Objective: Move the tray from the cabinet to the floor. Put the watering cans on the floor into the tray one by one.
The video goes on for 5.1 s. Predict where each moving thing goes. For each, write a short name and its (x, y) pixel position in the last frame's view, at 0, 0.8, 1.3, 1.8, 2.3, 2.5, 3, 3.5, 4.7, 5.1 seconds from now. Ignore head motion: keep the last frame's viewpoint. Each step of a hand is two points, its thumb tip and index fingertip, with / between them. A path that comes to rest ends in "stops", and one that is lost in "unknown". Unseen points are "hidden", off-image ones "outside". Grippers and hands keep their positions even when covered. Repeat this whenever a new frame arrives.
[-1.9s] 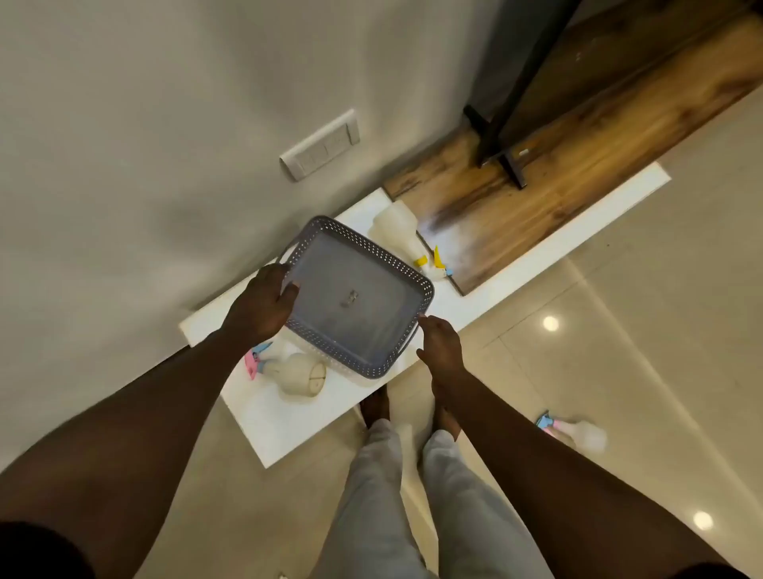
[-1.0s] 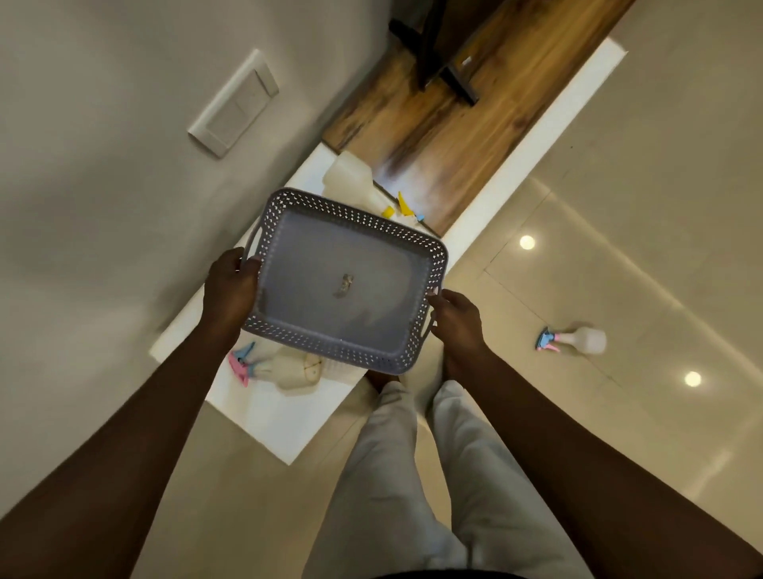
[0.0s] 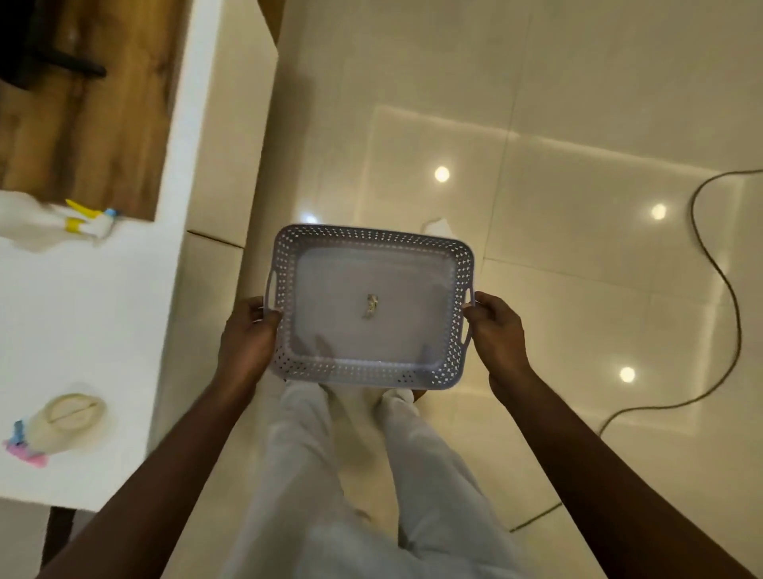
gray perforated plastic tray: (371, 307) (459, 315) (461, 315) (457, 310) stops
spray bottle with blue head and pink trigger: (438, 228) (438, 228) (438, 228) (438, 228) (431, 242) (435, 243) (437, 299) (435, 296) stops
left hand: (276, 307)/(271, 298) (408, 312)/(401, 311) (414, 309)/(407, 309) (425, 244)/(418, 233) (437, 230)/(431, 224) (438, 229)/(433, 233) (437, 288)/(426, 293) (437, 287)/(424, 289) (126, 251)/(134, 249) outside
right hand: (466, 304)/(471, 293) (508, 321)/(514, 316) (504, 322)/(512, 319) (477, 274)/(486, 263) (444, 238)/(453, 238) (453, 237)/(453, 242) (451, 284)/(445, 297) (445, 285)/(437, 302) (213, 260)/(210, 258) (82, 221)/(88, 226)

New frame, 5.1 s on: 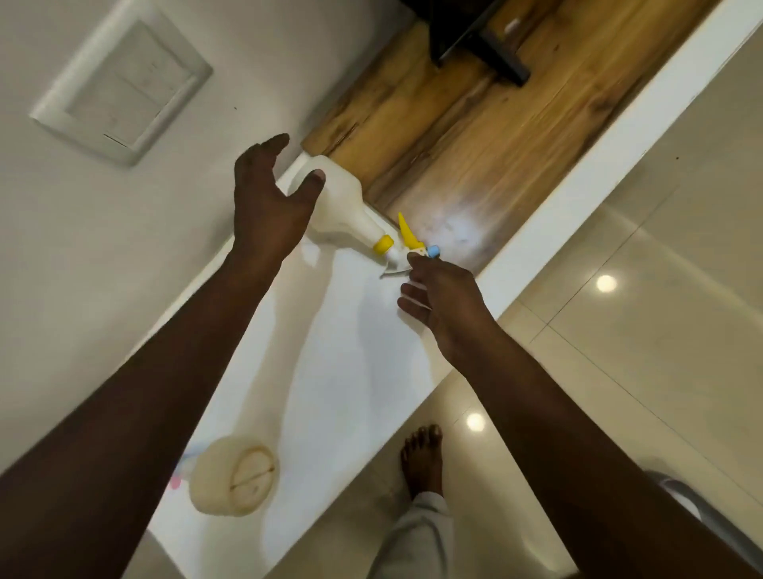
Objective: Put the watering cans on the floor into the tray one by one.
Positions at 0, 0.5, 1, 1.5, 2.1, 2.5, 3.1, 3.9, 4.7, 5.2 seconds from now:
spray bottle with yellow trigger and blue nozzle: (343, 209) (361, 234) (623, 517) outside (652, 568) (647, 556) stops
spray bottle with pink head and blue trigger: (227, 475) (227, 475) (227, 475) (227, 475) (227, 475) (227, 475) (227, 475) (227, 475) (220, 469) outside
left hand: (320, 174)/(288, 137) (337, 194)/(323, 195) (615, 482)/(580, 451) outside (650, 551)/(627, 548) (645, 547)/(623, 545) outside (149, 571)/(161, 554) (203, 482)/(216, 463) outside
right hand: (409, 256)/(405, 261) (452, 277)/(440, 276) outside outside outside outside outside (230, 529)/(254, 502) (230, 493)/(248, 441) outside

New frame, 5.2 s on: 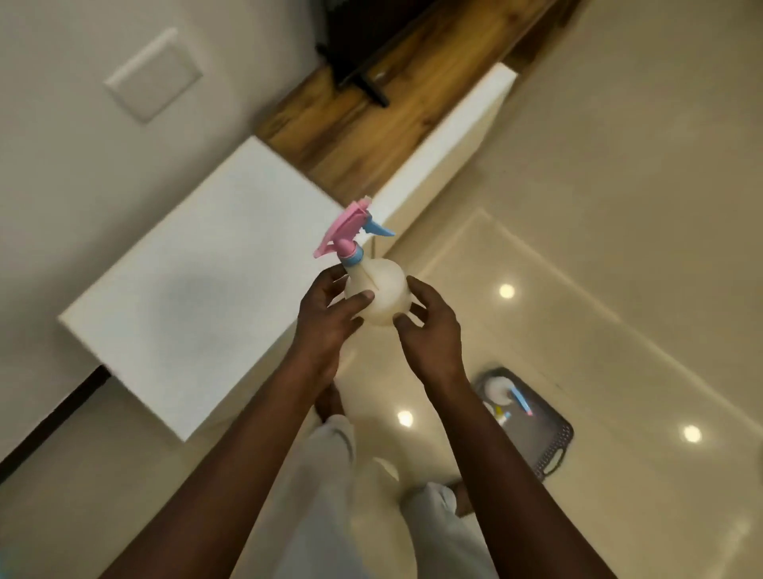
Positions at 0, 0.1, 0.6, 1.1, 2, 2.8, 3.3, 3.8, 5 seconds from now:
spray bottle with pink head and blue trigger: (372, 279) (438, 297) (656, 473) (581, 470) (528, 409) stops
left hand: (373, 291)/(353, 264) (452, 316)/(426, 277) (658, 482)/(668, 449) (582, 474)/(583, 469) (528, 419)/(528, 413) (576, 495)/(575, 495) outside outside outside
right hand: (400, 318)/(407, 276) (456, 345)/(476, 295) (647, 501)/(683, 475) (595, 482)/(590, 470) (532, 415)/(539, 406) (573, 507)/(583, 507) outside outside outside

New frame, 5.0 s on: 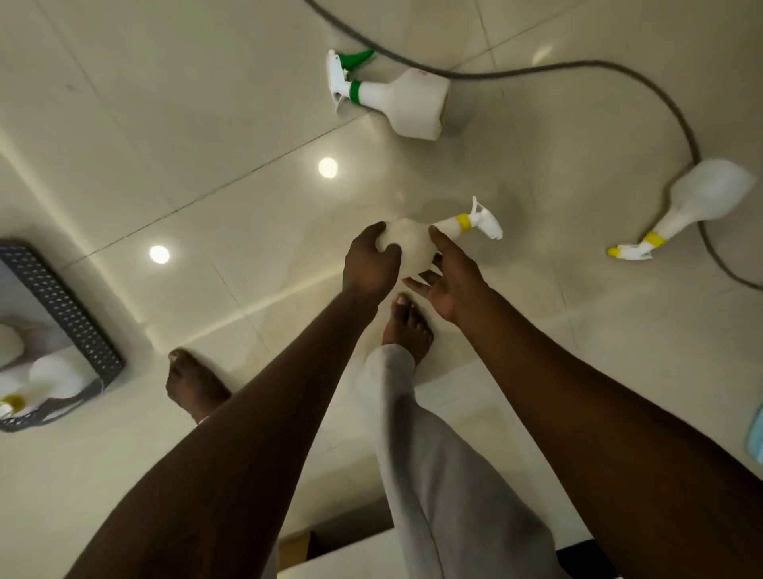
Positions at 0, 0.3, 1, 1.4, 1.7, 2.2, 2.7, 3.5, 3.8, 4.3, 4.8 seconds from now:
spray bottle with white head and yellow collar: (423, 240) (312, 231) outside outside outside outside outside stops
spray bottle with green trigger: (399, 100) (399, 100) (399, 100) (399, 100) (399, 100) (399, 100) (399, 100) (399, 100) (398, 111) (299, 103) outside
left hand: (393, 247)/(381, 225) (270, 281)/(261, 240) outside outside outside unknown
right hand: (427, 232)/(425, 238) (303, 229)/(318, 219) outside outside outside unknown

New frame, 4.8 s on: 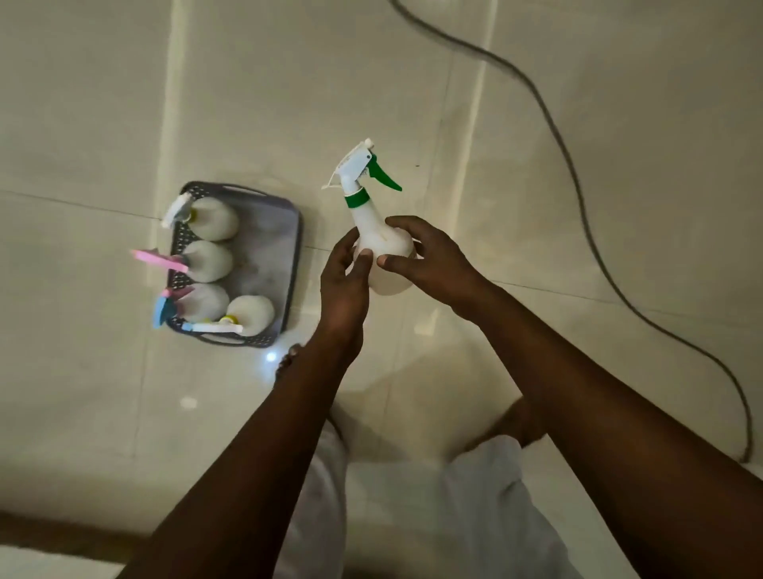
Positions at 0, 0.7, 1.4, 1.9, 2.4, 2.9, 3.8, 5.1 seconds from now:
spray bottle with green trigger: (379, 241) (239, 259) (241, 265) stops
spray bottle with yellow collar and yellow nozzle: (752, 484) (752, 484) (752, 484) (752, 484) (752, 484) (752, 484) (742, 485) (471, 301)
left hand: (367, 253)/(360, 232) (213, 264)/(211, 250) (241, 277)/(230, 271) (312, 276)/(311, 264) (615, 325)/(602, 298) outside (754, 463)/(733, 451) (469, 304)/(451, 279)
right hand: (380, 259)/(387, 222) (250, 283)/(244, 244) (249, 273)/(238, 242) (320, 298)/(318, 264) (635, 354)/(653, 326) outside (749, 470)/outside (488, 267)/(502, 262)

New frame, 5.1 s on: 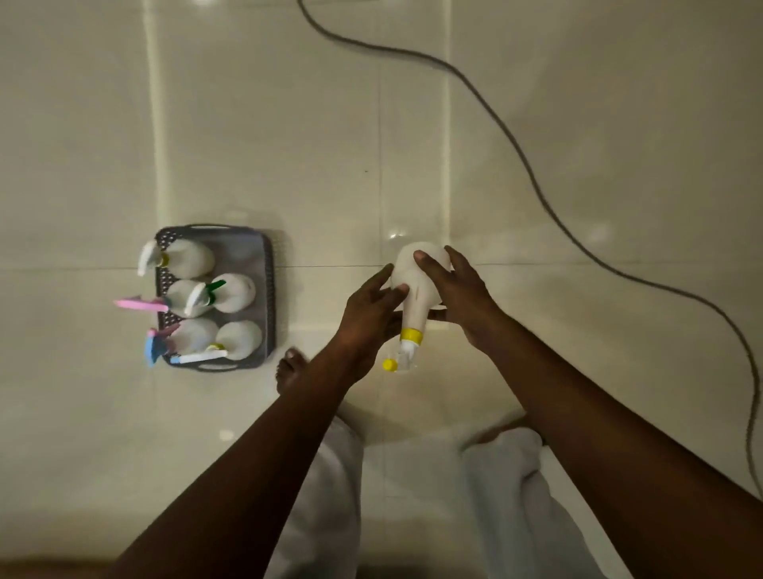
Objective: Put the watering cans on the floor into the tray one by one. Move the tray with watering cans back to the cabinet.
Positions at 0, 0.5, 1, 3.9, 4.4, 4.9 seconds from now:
gray perforated plastic tray: (217, 296) (217, 296) (217, 296) (206, 310) (33, 419) outside
spray bottle with blue head and pink trigger: (186, 338) (186, 338) (186, 338) (147, 361) outside outside
spray bottle with yellow trigger and blue nozzle: (232, 341) (232, 341) (232, 341) (203, 369) (29, 551) outside
spray bottle with pink head and blue trigger: (179, 300) (179, 300) (179, 300) (143, 316) outside outside
spray bottle with white head and yellow collar: (182, 259) (182, 259) (182, 259) (148, 270) outside outside
spray bottle with green trigger: (227, 293) (227, 293) (227, 293) (209, 311) outside outside
spray bottle with yellow collar and yellow nozzle: (418, 286) (245, 268) (219, 258) (196, 270) outside outside
left hand: (407, 290)/(395, 270) (218, 275)/(226, 269) (204, 270)/(216, 272) unknown
right hand: (418, 252)/(442, 245) (213, 233)/(250, 216) (192, 238)/(205, 233) (172, 247)/(181, 247) outside outside

